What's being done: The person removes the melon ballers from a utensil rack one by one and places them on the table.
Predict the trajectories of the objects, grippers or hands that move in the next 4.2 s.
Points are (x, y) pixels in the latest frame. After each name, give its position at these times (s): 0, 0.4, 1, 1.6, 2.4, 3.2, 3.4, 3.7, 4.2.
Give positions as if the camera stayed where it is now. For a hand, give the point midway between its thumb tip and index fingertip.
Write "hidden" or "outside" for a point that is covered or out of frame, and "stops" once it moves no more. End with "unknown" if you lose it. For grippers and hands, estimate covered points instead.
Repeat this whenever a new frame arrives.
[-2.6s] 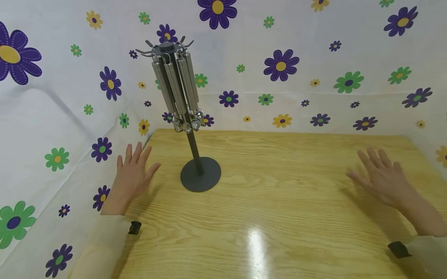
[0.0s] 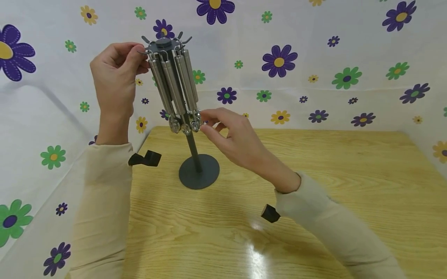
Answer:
steel melon baller with oval scoop: (172, 91) (172, 91) (172, 91) (179, 97) (180, 108) (240, 101) (255, 98) (268, 107) (264, 129)
left hand: (147, 50) (147, 50) (157, 55) (162, 58) (157, 60) stops
right hand: (203, 123) (189, 119) (193, 110) (187, 102) (180, 115) (235, 109) (250, 103) (262, 106) (260, 126)

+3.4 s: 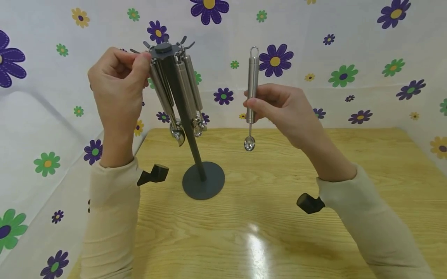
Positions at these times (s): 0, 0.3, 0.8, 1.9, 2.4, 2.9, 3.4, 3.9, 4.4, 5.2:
steel melon baller with oval scoop: (251, 98) (265, 107) (261, 129) (248, 155) (245, 160) (244, 163) (244, 164) (243, 167) (242, 168) (239, 169)
right hand: (246, 103) (259, 106) (258, 126) (246, 150) (244, 154) (242, 157) stops

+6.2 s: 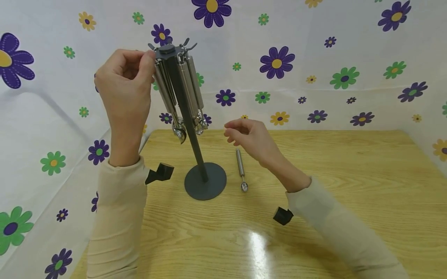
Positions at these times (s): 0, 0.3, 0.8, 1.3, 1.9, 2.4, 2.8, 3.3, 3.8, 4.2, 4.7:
steel melon baller with oval scoop: (189, 94) (189, 94) (189, 94) (192, 99) (203, 101) (243, 94) (274, 104) (284, 127) (269, 151) (257, 163) (254, 165)
right hand: (227, 131) (219, 118) (205, 100) (194, 97) (200, 101) (237, 97) (267, 104) (278, 125) (265, 146) (255, 158) (251, 158)

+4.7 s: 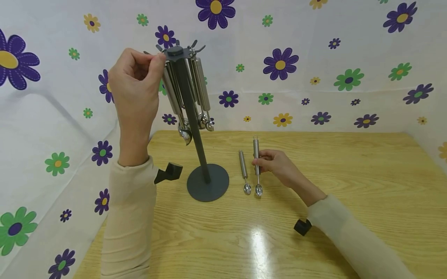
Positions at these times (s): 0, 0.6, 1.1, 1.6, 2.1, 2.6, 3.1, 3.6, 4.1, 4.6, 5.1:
right hand: (254, 159) (254, 160) (254, 160) (253, 161) (252, 161) (253, 163) (253, 162) (253, 158) (246, 138) (225, 111) (211, 94)

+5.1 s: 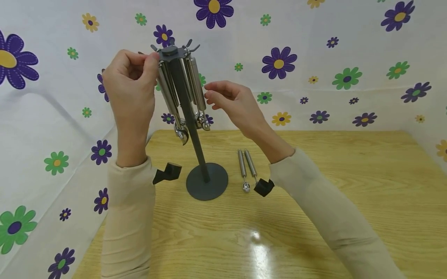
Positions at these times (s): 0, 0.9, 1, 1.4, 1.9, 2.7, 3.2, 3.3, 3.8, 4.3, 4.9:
steel melon baller with round scoop: (200, 92) (205, 94) (210, 91) (248, 90) (282, 106) (287, 141) (272, 161) (272, 162) (269, 162) (267, 164) (266, 166)
right hand: (209, 93) (206, 96) (211, 93) (245, 92) (277, 107) (283, 141) (271, 157) (270, 158) (267, 157) stops

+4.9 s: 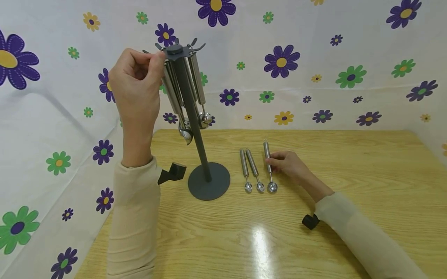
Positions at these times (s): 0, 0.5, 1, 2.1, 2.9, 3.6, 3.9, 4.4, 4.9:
steel melon baller with small scoop: (200, 88) (200, 88) (200, 88) (200, 88) (200, 88) (201, 88) (202, 88) (240, 78) (279, 102)
right hand: (266, 160) (265, 161) (263, 162) (264, 160) (229, 109) (201, 88) (200, 88) (236, 81) (272, 103)

